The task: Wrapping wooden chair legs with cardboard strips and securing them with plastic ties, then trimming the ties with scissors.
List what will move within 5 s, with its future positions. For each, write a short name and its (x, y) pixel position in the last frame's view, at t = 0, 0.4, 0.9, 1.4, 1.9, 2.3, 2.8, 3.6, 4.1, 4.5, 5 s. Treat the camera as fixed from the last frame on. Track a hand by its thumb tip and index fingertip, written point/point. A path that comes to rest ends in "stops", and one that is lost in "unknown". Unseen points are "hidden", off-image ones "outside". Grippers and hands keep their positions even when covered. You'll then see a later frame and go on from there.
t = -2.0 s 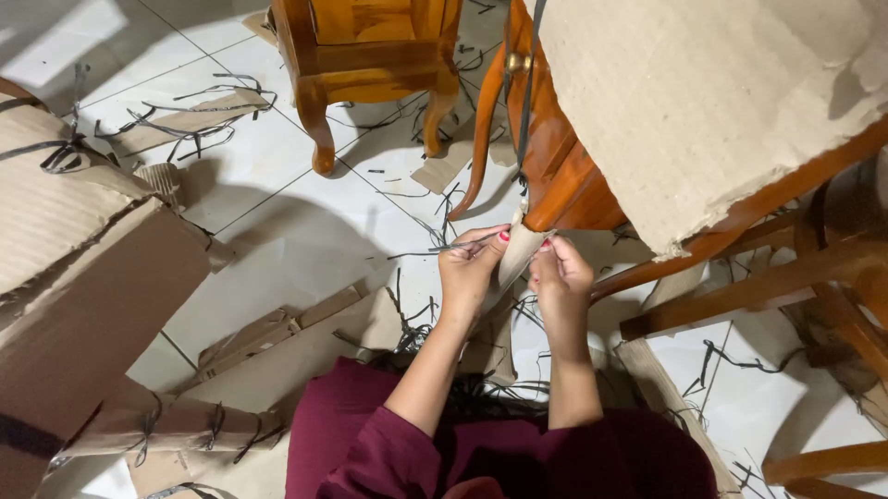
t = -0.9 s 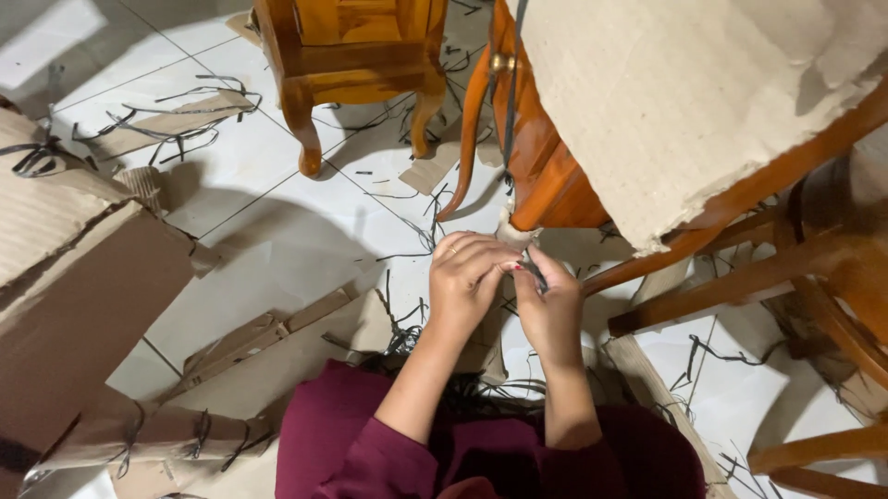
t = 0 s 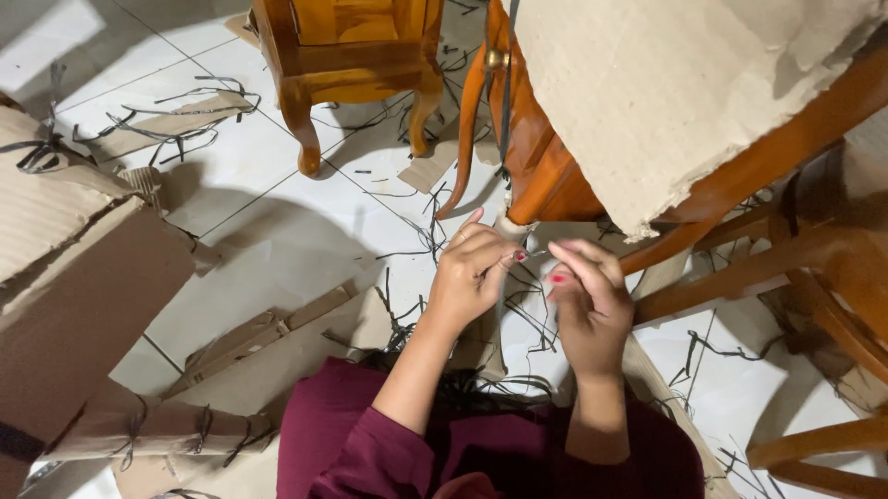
black plastic tie: (527, 254) (517, 244) (502, 236) (513, 249) (502, 253) (511, 247) (513, 242) (515, 239) (518, 252) (514, 249) (510, 245)
left hand: (518, 249)/(522, 253) (517, 243)/(509, 255) (494, 246)/(472, 210) (513, 245)/(512, 241) (475, 257)/(491, 265) (439, 251)/(440, 247) (517, 247)/(517, 242) (467, 219)/(482, 231) (516, 253)/(515, 248) (518, 253)/(528, 251) (504, 243)/(511, 241)
right hand: (559, 270)/(552, 246) (526, 253)/(517, 254) (520, 237)/(505, 239) (518, 241)/(512, 247) (521, 244)/(515, 248) (532, 239)/(523, 244) (523, 243)/(519, 246) (541, 243)/(548, 257) (530, 260)/(528, 291) (522, 246)/(511, 237) (515, 257)/(517, 248)

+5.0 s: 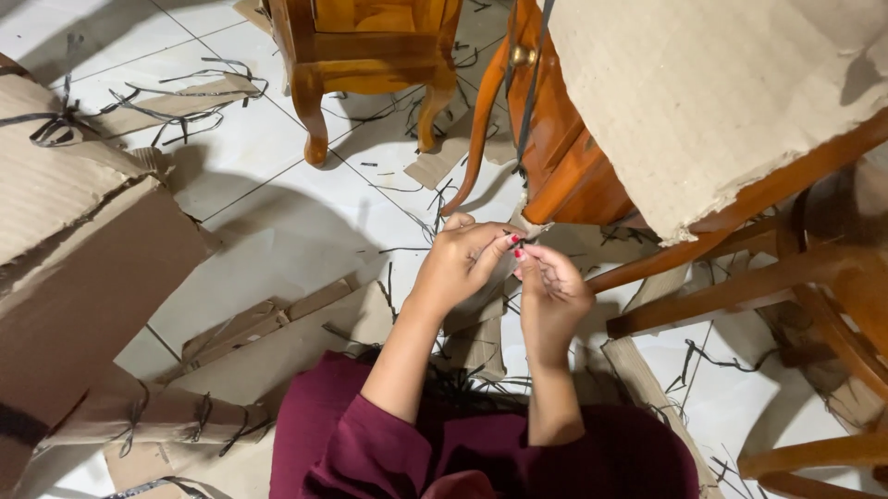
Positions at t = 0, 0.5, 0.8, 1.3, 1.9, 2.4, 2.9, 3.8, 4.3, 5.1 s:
black plastic tie: hidden hidden hidden hidden hidden hidden hidden (483, 357) (528, 334) (548, 326)
left hand: (512, 240)/(519, 238) (502, 255)/(521, 218) (493, 262)/(513, 221) (515, 255)/(502, 216) (492, 208)/(478, 232) (468, 316)/(467, 296) (438, 379)/(447, 372) (440, 359)/(452, 345) (488, 354)/(495, 355) (431, 349)/(413, 344)
right hand: (521, 254)/(525, 246) (521, 262)/(519, 257) (531, 239)/(525, 239) (534, 253)/(526, 246) (540, 260)/(532, 260) (514, 330)/(508, 317) (499, 366)/(500, 367) (485, 347)/(487, 347) (559, 315)/(555, 314) (548, 328)/(550, 326)

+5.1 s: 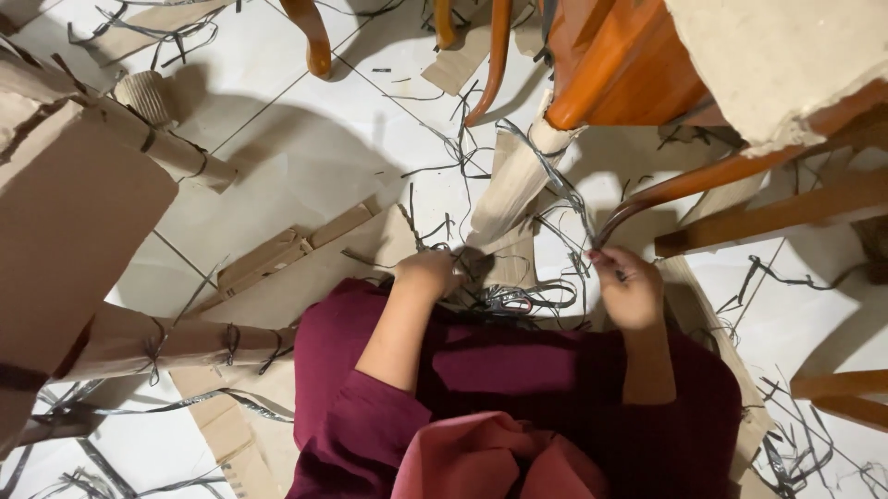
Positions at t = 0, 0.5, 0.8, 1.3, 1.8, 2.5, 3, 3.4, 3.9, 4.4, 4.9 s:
black plastic tie: (588, 252) (602, 186) (562, 170) (495, 172) (471, 204) (509, 205) (507, 201) (505, 193) (511, 193) (502, 194) (514, 215)
left hand: (460, 278)/(442, 274) (457, 252)/(446, 235) (462, 209)/(436, 163) (471, 176)/(493, 171) (457, 186)/(468, 204) (496, 186)/(506, 209) (497, 177)/(506, 194) (495, 180)/(509, 194) (500, 184)/(509, 202) (489, 193)/(506, 204) (523, 239)/(527, 251)
right hand: (588, 254)/(591, 252) (601, 203)/(602, 203) (557, 169)/(549, 162) (559, 190)/(552, 196) (536, 206)/(544, 188) (521, 220)/(544, 201) (518, 209)/(538, 191) (520, 199)/(535, 181) (515, 210)/(525, 202) (526, 208)/(532, 200) (515, 207)/(531, 196)

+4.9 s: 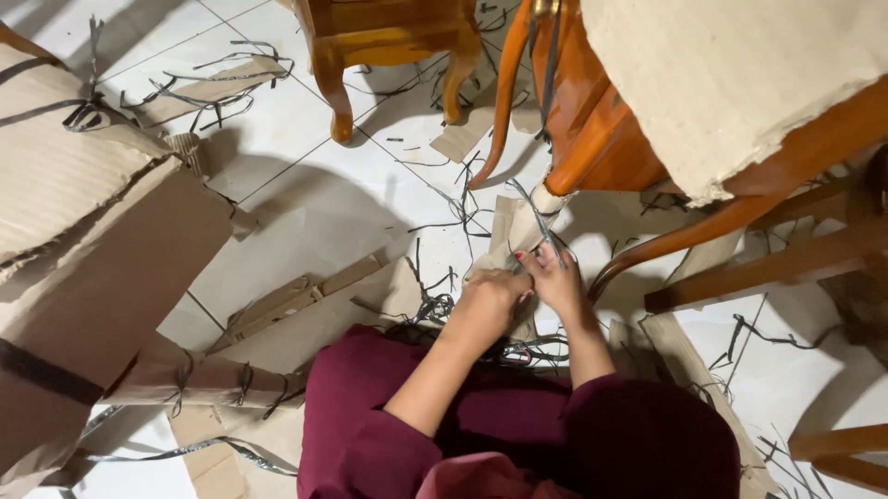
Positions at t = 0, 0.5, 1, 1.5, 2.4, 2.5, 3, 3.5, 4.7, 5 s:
black plastic tie: (515, 265) (540, 274) (550, 268) (533, 276) (518, 259) (519, 259) (523, 260) (519, 259) (518, 260) (519, 252)
left hand: (524, 286)/(528, 297) (538, 274)/(548, 277) (527, 274)/(544, 274) (522, 272)/(531, 265) (520, 257)/(524, 259) (522, 258)/(526, 260) (520, 261)/(524, 262) (517, 263)/(523, 263) (498, 237)/(502, 235) (485, 227)/(488, 223)
right hand: (515, 257)/(529, 247) (549, 280)/(540, 275) (557, 276)/(555, 259) (547, 277)/(540, 273) (522, 255)/(526, 254) (524, 250)/(536, 252) (529, 253)/(525, 255) (527, 251)/(525, 256) (541, 279)/(532, 290) (549, 267)/(538, 278)

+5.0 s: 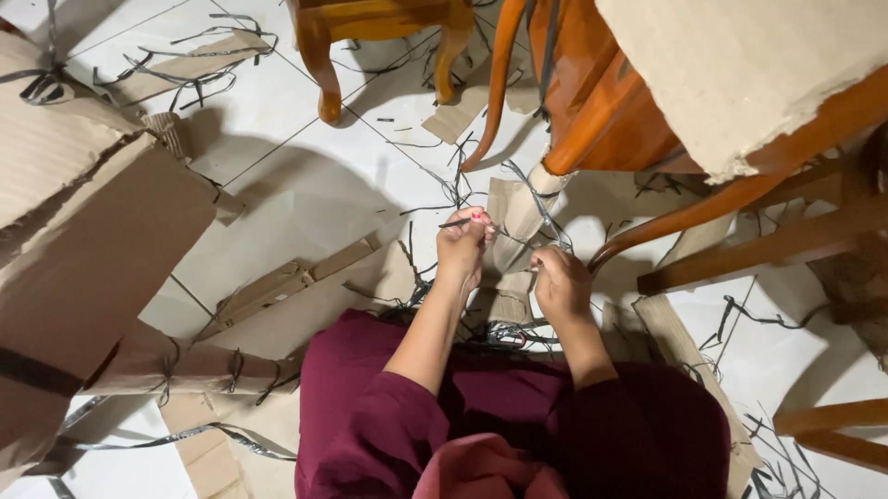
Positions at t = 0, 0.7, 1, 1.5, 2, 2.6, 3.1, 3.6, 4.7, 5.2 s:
black plastic tie: (512, 238) (516, 239) (518, 239) (526, 234) (520, 236) (501, 233) (497, 223) (502, 227) (518, 231) (515, 237)
left hand: (478, 213)/(481, 209) (511, 235)/(501, 228) (500, 228)/(499, 228) (512, 219)/(510, 221) (509, 224)/(501, 233) (515, 236)/(514, 236) (511, 232)/(504, 209) (505, 236)/(490, 216) (494, 218)/(469, 214) (462, 271)/(456, 251)
right hand: (543, 253)/(532, 265) (534, 242)/(526, 245) (543, 252)/(538, 258) (551, 248)/(546, 256) (560, 252)/(551, 255) (510, 238)/(511, 223) (516, 235)/(512, 235) (524, 236)/(512, 233) (546, 230)/(542, 230) (528, 329)/(532, 315)

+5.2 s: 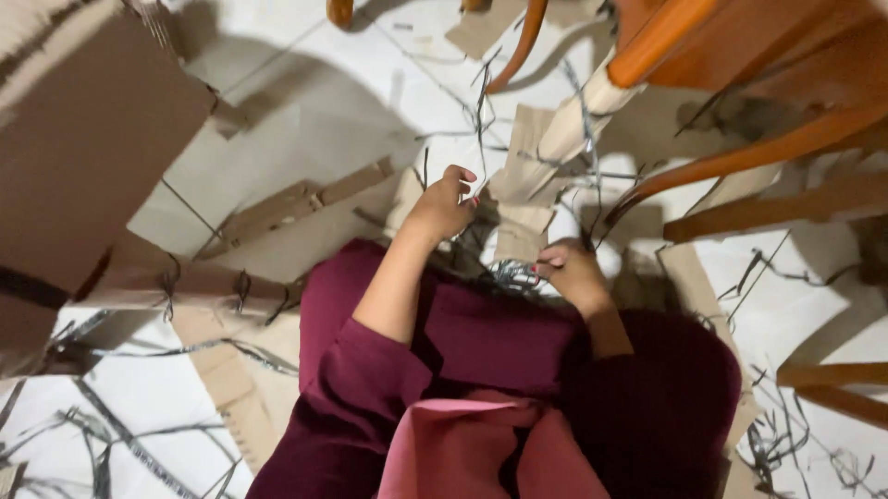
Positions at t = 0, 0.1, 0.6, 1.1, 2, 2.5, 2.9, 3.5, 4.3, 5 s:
black plastic tie: hidden hidden hidden (455, 245) (475, 253) (520, 261) (532, 258) (522, 223) (549, 217) (570, 221)
left hand: (473, 205)/(469, 183) (462, 218)/(462, 197) (491, 341)/(486, 330) (484, 332)/(478, 323) (500, 329)/(489, 325) (501, 299)/(484, 298) (528, 243)/(540, 241) (530, 229)/(534, 224) (542, 225)/(545, 248) (466, 272)/(451, 253)
right hand: (535, 272)/(541, 258) (520, 288)/(523, 277) (508, 272)/(509, 265) (459, 251)/(456, 242) (471, 256)/(475, 248) (538, 236)/(541, 233) (534, 273)/(531, 269) (520, 246)/(530, 204) (563, 203)/(530, 211) (571, 242)/(565, 243)

